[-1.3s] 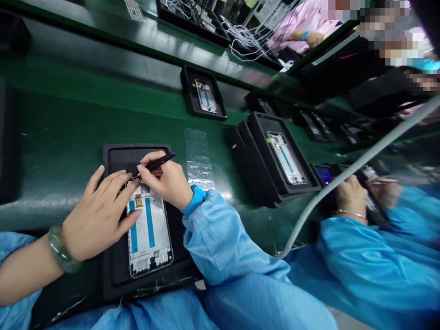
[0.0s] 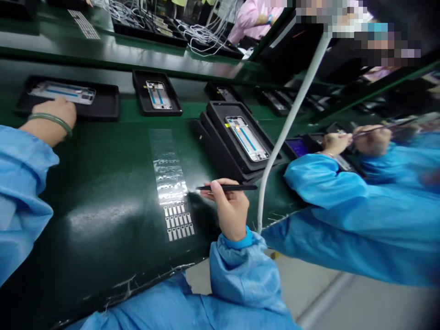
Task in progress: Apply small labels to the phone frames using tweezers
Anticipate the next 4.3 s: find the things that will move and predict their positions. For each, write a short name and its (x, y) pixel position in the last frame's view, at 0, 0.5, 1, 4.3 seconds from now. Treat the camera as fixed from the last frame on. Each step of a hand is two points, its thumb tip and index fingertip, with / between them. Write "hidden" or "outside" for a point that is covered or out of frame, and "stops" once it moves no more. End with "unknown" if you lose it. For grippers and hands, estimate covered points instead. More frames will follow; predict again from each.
black tweezers: (228, 188) (213, 202) (207, 199) (151, 183)
black foam tray with phone frame: (69, 97) outside stops
black foam tray with phone frame: (157, 93) (157, 93) (157, 93) (111, 233)
left hand: (89, 107)/(87, 117) (172, 238)/(186, 219) (173, 244)/(186, 225) (88, 278)/(105, 255)
right hand: (213, 181)/(214, 182) (197, 199)/(201, 201) (195, 195)/(198, 198) (131, 179)/(136, 178)

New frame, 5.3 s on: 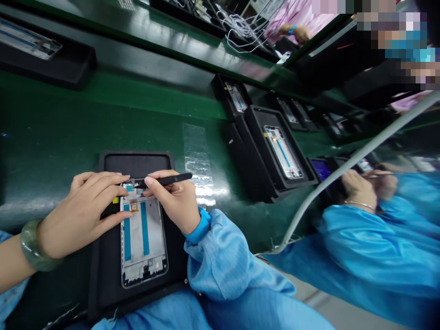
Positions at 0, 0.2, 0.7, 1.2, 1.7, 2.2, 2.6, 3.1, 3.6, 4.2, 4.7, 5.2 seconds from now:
black tweezers: (165, 181) (165, 180) (162, 187) (178, 172) (164, 168) (160, 170) (157, 170) (156, 175) (160, 171) (157, 173) (161, 169) (166, 168)
right hand: (146, 178)/(148, 179) (146, 178)/(148, 178) (143, 185)/(142, 183) (151, 172)/(155, 167) (144, 172)/(147, 167) (141, 172)/(144, 170) (138, 172)/(139, 172) (140, 175)/(139, 174) (141, 174)/(141, 172) (140, 174)/(141, 173) (141, 171)/(143, 170) (143, 170)/(147, 167)

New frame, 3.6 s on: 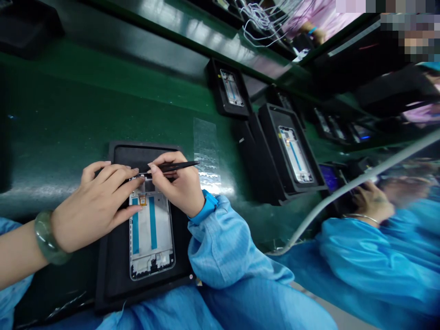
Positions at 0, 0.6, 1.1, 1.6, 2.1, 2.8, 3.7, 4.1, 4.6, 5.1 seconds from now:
black tweezers: (171, 167) (169, 168) (173, 164) (178, 163) (182, 162) (269, 174) (180, 172) (179, 177) stops
left hand: (140, 205)/(143, 181) (139, 206)/(143, 181) (138, 205)/(143, 182) (139, 207)/(143, 180) (138, 206)/(144, 175) (197, 225)/(188, 221) (134, 214)/(136, 189) stops
right hand: (152, 168)/(152, 166) (151, 168)/(152, 167) (151, 165)/(154, 164) (155, 164)/(158, 162) (159, 160)/(162, 159) (244, 161)/(241, 162) (153, 177)/(157, 171) (153, 179)/(155, 173) (153, 182)/(155, 176) (153, 184)/(156, 178)

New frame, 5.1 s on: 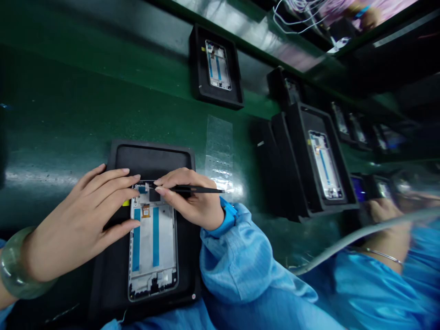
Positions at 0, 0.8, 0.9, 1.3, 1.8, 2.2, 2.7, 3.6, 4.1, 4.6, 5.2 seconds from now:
black tweezers: (191, 189) (190, 187) (186, 188) (193, 177) (211, 194) (250, 147) (253, 152) (188, 191) (183, 198) (185, 197) (183, 188)
left hand: (136, 225)/(141, 195) (135, 225)/(140, 195) (135, 226)/(140, 195) (136, 224)/(140, 193) (139, 214)/(138, 204) (125, 205)/(127, 192) (130, 210)/(130, 188) (140, 220)/(141, 197) (140, 220)/(141, 196) (140, 220)/(142, 196) (139, 200)/(139, 182)
right hand: (158, 193)/(161, 188) (158, 192)/(163, 184) (156, 191)/(161, 184) (161, 184)/(167, 178) (186, 194)/(191, 182) (231, 142)/(233, 141) (226, 149)/(228, 148) (156, 194)/(161, 185) (154, 198)/(158, 193) (156, 196)/(159, 191) (156, 191)/(162, 184)

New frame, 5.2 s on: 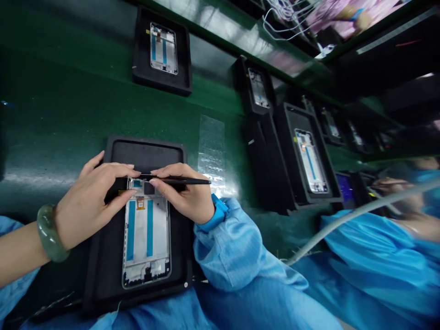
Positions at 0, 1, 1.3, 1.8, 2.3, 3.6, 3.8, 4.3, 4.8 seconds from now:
black tweezers: (176, 181) (182, 181) (184, 186) (186, 191) (175, 187) (177, 184) (177, 186) (182, 170) (184, 177)
small white label: hidden hidden (123, 171) (118, 162) (128, 169) (128, 167) (128, 167) (129, 172) (114, 170)
left hand: (135, 193)/(135, 176) (132, 187)/(135, 178) (128, 186)/(132, 175) (129, 187)/(130, 163) (135, 195)/(130, 167) (135, 194)/(132, 163) (135, 194)/(131, 162) (136, 193)/(135, 162) (128, 191)/(116, 149)
right hand: (151, 184)/(156, 177) (151, 185)/(158, 177) (150, 192)/(159, 183) (152, 194)/(160, 186) (148, 187)/(148, 183) (149, 186)/(153, 179) (149, 188)/(153, 182) (153, 176)/(160, 171) (155, 182)/(163, 174)

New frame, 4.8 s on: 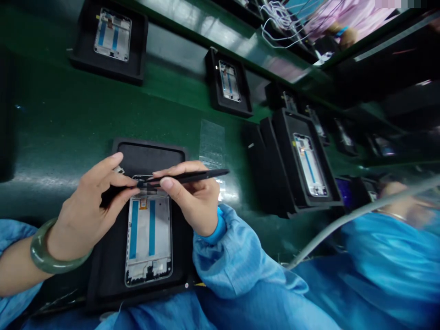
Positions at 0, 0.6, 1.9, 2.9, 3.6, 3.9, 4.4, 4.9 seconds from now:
black tweezers: (186, 178) (180, 196) (173, 203) (175, 176) (186, 177) (178, 181) (184, 166) (182, 168)
small white label: (119, 171) (124, 166) (127, 155) (127, 155) (131, 173) (133, 180) hidden hidden
left hand: (132, 191)/(122, 151) (128, 194)/(139, 165) (138, 193)/(125, 144) (140, 193)/(126, 143) (128, 184)/(137, 174) (130, 186)/(140, 179) (134, 206)/(138, 185) (133, 208)/(137, 186)
right hand: (158, 182)/(166, 175) (147, 202)/(153, 194) (152, 192)/(150, 191) (152, 179)/(156, 172) (156, 183)/(168, 170) (146, 186)/(154, 178) (159, 167)/(170, 167) (156, 171)/(164, 170)

